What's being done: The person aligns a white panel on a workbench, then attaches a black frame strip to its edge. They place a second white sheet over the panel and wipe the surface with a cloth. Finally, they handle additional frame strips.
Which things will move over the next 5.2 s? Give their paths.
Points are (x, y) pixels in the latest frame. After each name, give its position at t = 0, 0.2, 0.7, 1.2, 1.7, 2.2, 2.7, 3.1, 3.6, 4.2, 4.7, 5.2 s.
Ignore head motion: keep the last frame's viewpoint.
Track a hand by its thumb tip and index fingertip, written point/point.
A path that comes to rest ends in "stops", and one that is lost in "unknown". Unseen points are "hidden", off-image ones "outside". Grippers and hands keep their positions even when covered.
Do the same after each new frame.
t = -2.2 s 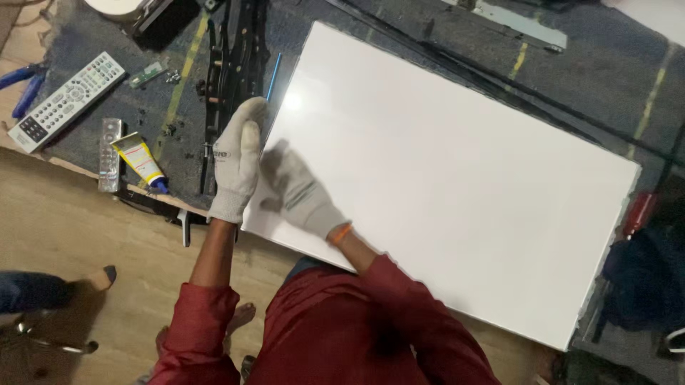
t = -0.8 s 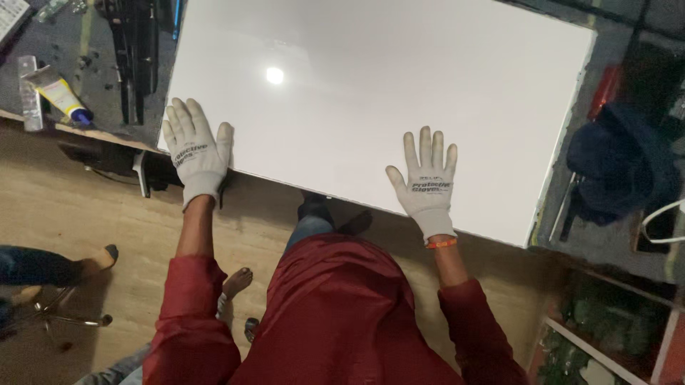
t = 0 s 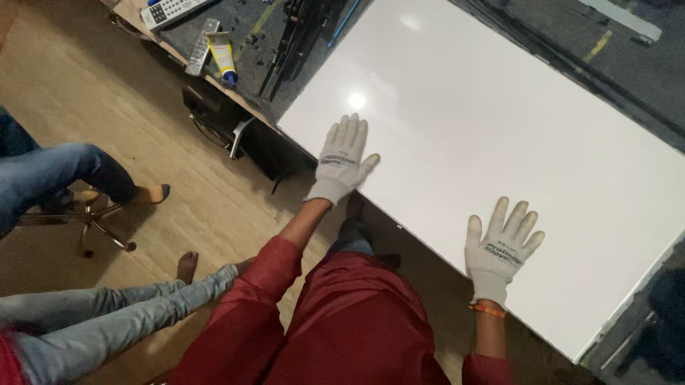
large white panel sheet: (482, 155) (475, 145) (462, 122) (471, 112) (476, 117) (478, 115) (478, 111) (478, 99) (476, 99) (478, 118) (495, 127) (495, 127)
left hand: (377, 155)/(361, 117) (315, 118)/(293, 100) (297, 89)/(291, 83) (297, 79)/(295, 77) (301, 79)/(300, 79) (307, 68)/(306, 70) (312, 75)/(312, 71) (309, 79)/(313, 80) (310, 84)/(313, 84) (320, 81)/(319, 88) (448, 68)/(453, 35) (529, 51)/(537, 16)
right hand: (473, 219)/(506, 200) (471, 214)/(504, 196) (466, 186)/(497, 171) (475, 179)/(503, 162) (483, 182)/(512, 166) (477, 171)/(507, 156) (410, 135)/(416, 125) (321, 75)/(316, 69) (323, 79)/(315, 73) (359, 99)/(358, 90) (444, 142)/(483, 121) (450, 137)/(488, 120)

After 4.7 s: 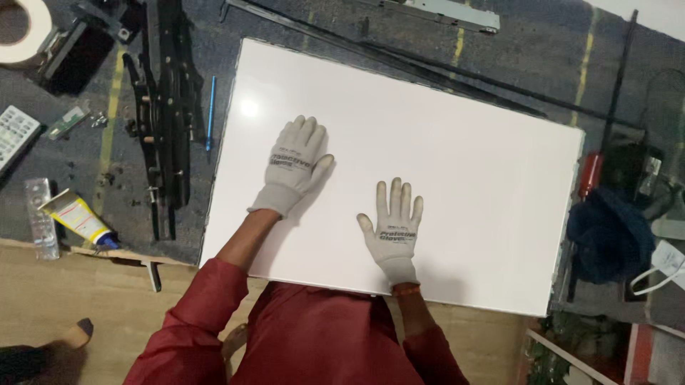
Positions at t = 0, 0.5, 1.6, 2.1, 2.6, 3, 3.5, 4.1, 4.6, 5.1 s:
large white panel sheet: (394, 180) (394, 180) (428, 193) (441, 185) (449, 184) (444, 187) (461, 193) (449, 183) (431, 184) (468, 192)
left hand: (331, 158)/(320, 124) (394, 110)/(385, 73) (506, 126)/(503, 98) (515, 107)/(512, 106) (517, 107)/(516, 102) (522, 105)/(510, 106) (420, 98)/(419, 92) (401, 79)/(399, 72) (386, 103)/(386, 96) (492, 251)/(497, 227)
right hand: (360, 215)/(384, 183) (363, 211)/(387, 179) (528, 113)/(527, 111) (530, 111)/(530, 111) (531, 117)/(533, 112) (512, 132)/(531, 112) (473, 135)/(484, 114) (412, 80)/(411, 79) (484, 214)/(490, 202) (549, 295)/(563, 291)

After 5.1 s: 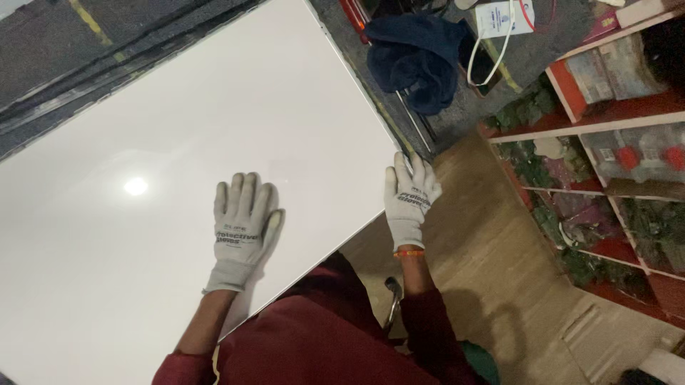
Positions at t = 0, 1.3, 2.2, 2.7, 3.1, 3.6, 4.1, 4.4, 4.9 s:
large white panel sheet: (177, 198) (178, 214) stops
left hand: (279, 207)/(265, 180) (170, 342)/(138, 327) outside outside outside outside outside outside outside
right hand: (389, 171)/(398, 156) (276, 294)/(272, 250) (202, 114)/(205, 61) outside (4, 227)/outside outside/(50, 369) (104, 259)/(64, 218) (211, 335)/(165, 336) (287, 359)/(242, 357)

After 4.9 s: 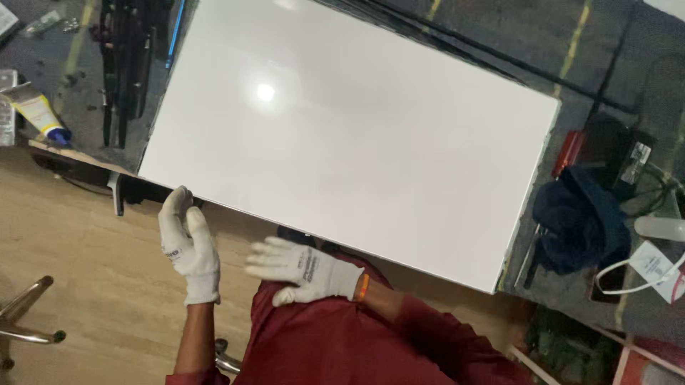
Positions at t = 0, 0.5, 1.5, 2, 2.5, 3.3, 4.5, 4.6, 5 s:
straight black frame strip: (588, 123) (588, 123) (588, 123) (588, 123) (588, 123) (588, 123) (584, 119) (584, 121) (680, 68)
left hand: (192, 211)/(180, 191) (190, 183)/(184, 160) (239, 164)/(237, 143) (226, 165)/(224, 144) (274, 148)/(275, 125) (400, 157)/(394, 130) (483, 147)/(485, 131) (473, 171)/(473, 157) (456, 183)/(459, 167)
right hand: (270, 282)/(250, 244) (275, 275)/(273, 283) (493, 303)/(517, 299) (469, 365)/(479, 370) (476, 283)/(484, 274) outside (575, 70)/(595, 67) (579, 67)/(592, 67) outside

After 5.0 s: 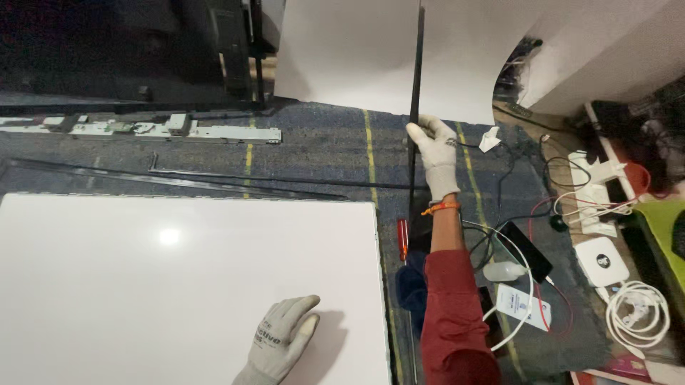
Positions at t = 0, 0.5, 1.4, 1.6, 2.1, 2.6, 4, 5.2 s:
straight black frame strip: (412, 187) hidden outside outside outside outside outside outside
left hand: (313, 321)/(312, 302) outside/(241, 363) (213, 359)/(262, 325) (206, 332)/(234, 314) (190, 351)/(214, 351) (203, 353)/(230, 337) outside (384, 380)/(378, 364)
right hand: (408, 126)/(411, 117) (332, 237)/(334, 200) (540, 357)/(520, 333) (450, 342)/(435, 331) (377, 380)/(413, 373) outside/(237, 384) outside (480, 363)/(469, 350)

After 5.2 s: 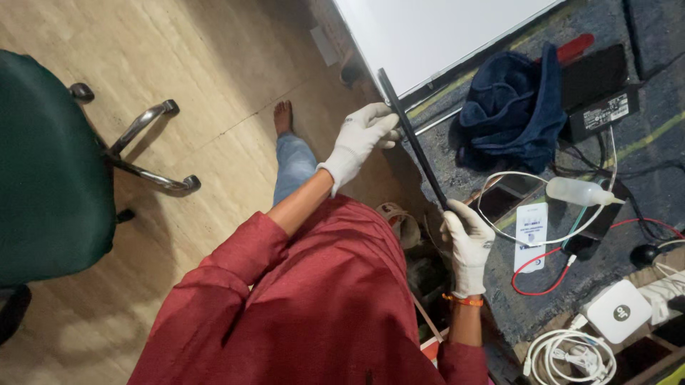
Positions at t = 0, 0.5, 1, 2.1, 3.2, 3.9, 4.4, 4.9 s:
straight black frame strip: (445, 206) (448, 209) (450, 211) (447, 216) (442, 220) (438, 227) (432, 222) (431, 213)
left hand: (392, 116)/(395, 113) (399, 113)/(399, 112) (401, 112)/(402, 116) (389, 118)/(394, 118) (377, 134)/(381, 133) (382, 144)/(384, 143) (390, 155)/(395, 151) (391, 153)/(396, 150)
right hand: (447, 215)/(450, 203) (452, 220)/(454, 208) (454, 221)/(457, 209) (449, 226)/(452, 213) (441, 233)/(444, 222) (435, 234)/(444, 218) (413, 206)/(416, 191) (421, 191)/(416, 184)

